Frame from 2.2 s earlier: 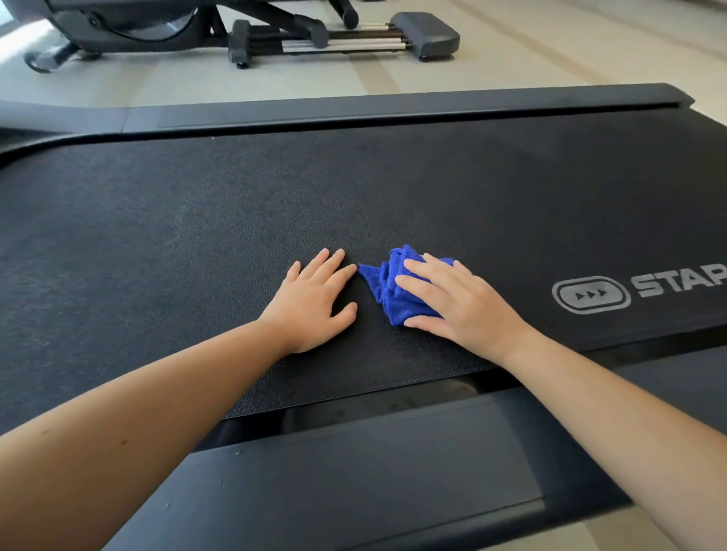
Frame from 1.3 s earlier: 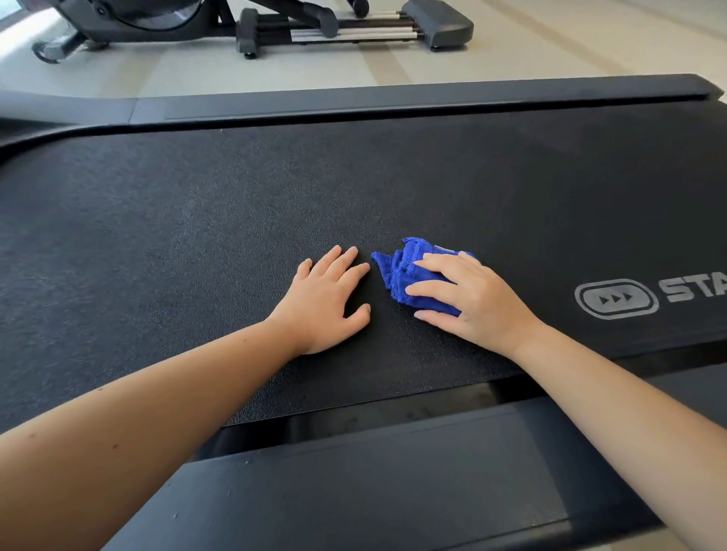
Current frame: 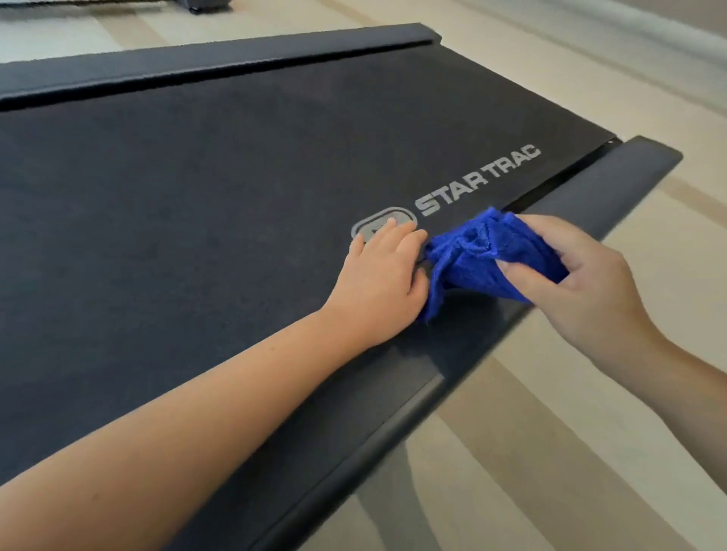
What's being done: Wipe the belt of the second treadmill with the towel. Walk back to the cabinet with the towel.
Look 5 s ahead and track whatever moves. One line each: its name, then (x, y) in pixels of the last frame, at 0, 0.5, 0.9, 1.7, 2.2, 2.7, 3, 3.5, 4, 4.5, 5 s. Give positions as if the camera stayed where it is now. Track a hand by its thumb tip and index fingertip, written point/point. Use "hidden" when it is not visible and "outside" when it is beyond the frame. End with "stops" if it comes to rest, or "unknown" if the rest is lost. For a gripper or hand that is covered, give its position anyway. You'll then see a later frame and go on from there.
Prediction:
blue towel: (491, 256) (590, 293) (554, 303) hidden hidden hidden hidden hidden hidden hidden hidden
left hand: (421, 260)/(426, 228) (491, 351)/(465, 296) (478, 323)/(458, 274) unknown
right hand: (490, 261)/(492, 225) (588, 287)/(599, 260) (562, 312)/(554, 278) unknown

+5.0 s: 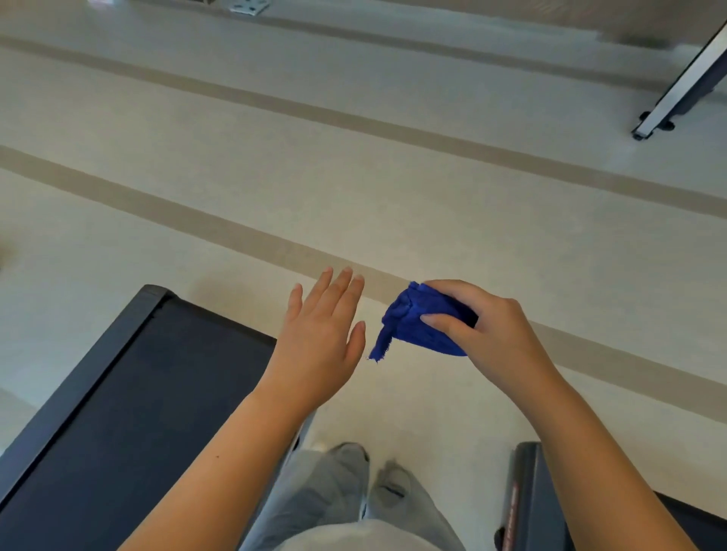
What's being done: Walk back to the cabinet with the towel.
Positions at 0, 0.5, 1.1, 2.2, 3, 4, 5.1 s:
blue towel: (425, 318) (351, 117) outside outside outside outside outside
left hand: (360, 321)/(352, 285) (311, 140)/(309, 131) (286, 6)/outside outside outside outside outside
right hand: (422, 313)/(417, 292) (354, 122)/(345, 93) outside outside outside outside outside

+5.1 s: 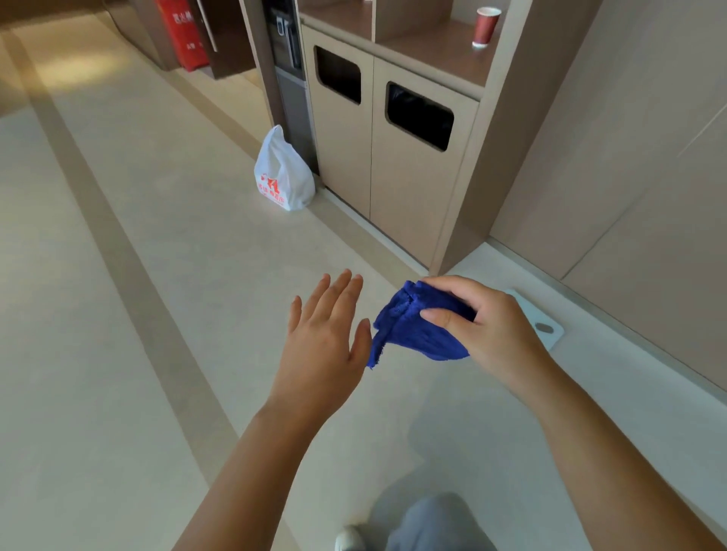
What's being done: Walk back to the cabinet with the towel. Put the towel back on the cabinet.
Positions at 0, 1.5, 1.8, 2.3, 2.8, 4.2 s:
blue towel: (420, 322) (425, 21) (442, 19) (453, 49) (451, 51) (491, 63)
left hand: (367, 312)/(358, 268) (407, 33)/(412, 29) (420, 27)/(426, 25) (423, 43)/(432, 42) (432, 45)/(444, 47) (472, 67)/(487, 56)
right hand: (421, 309)/(416, 282) (426, 22)/(427, 2) (445, 18)/(446, 2) (437, 56)/(443, 57) (432, 59)/(447, 58) (474, 75)/(490, 87)

